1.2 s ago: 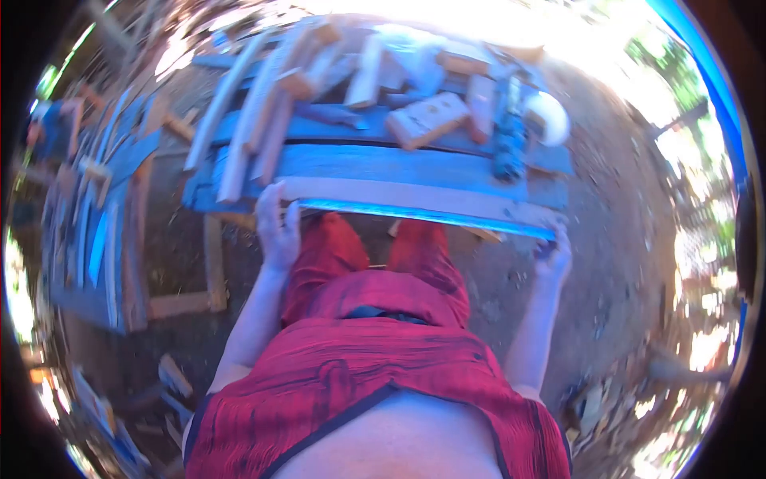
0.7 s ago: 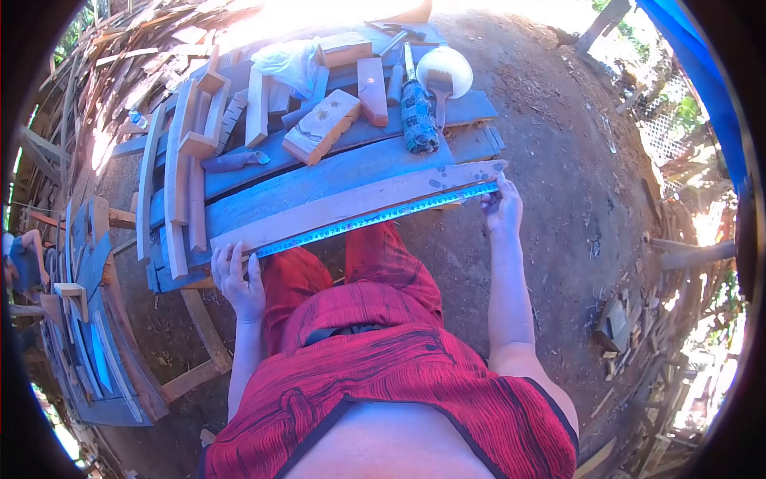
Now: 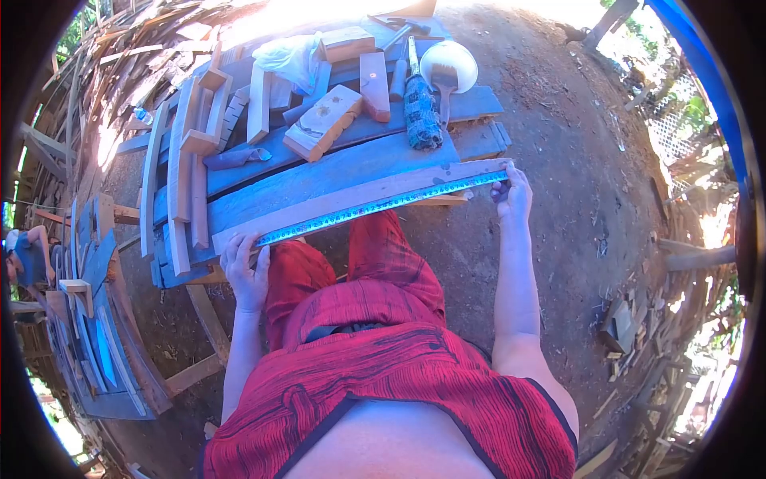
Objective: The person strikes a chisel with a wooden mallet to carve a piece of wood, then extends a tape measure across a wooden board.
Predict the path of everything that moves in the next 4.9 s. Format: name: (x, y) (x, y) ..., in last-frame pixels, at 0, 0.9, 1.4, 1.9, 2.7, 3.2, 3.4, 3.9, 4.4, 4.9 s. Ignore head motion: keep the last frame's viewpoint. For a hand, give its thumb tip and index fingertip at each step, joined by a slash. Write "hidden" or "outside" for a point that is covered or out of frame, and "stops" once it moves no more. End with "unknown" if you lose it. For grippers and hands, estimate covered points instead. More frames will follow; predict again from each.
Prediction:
blue tape measure: (383, 205) (372, 200) (355, 205) (323, 205) (326, 198) (317, 202) (309, 204) (313, 204) (312, 203) (319, 201)
long flat wooden board: (366, 196) (366, 196) (356, 196) (327, 198) (333, 192) (325, 194) stops
left hand: (265, 250)/(254, 235) (253, 249)/(243, 235) (249, 249)/(238, 237) (224, 252)/(214, 241) (232, 258)/(213, 242) (233, 260)/(209, 244) (231, 265)/(204, 248) (235, 270)/(209, 252) (240, 270)/(212, 251) (245, 270)/(214, 248)
right hand: (512, 164)/(507, 167) (494, 172)/(497, 165) (494, 169)/(497, 157) (466, 162)/(470, 151) (455, 160)/(463, 151) stops

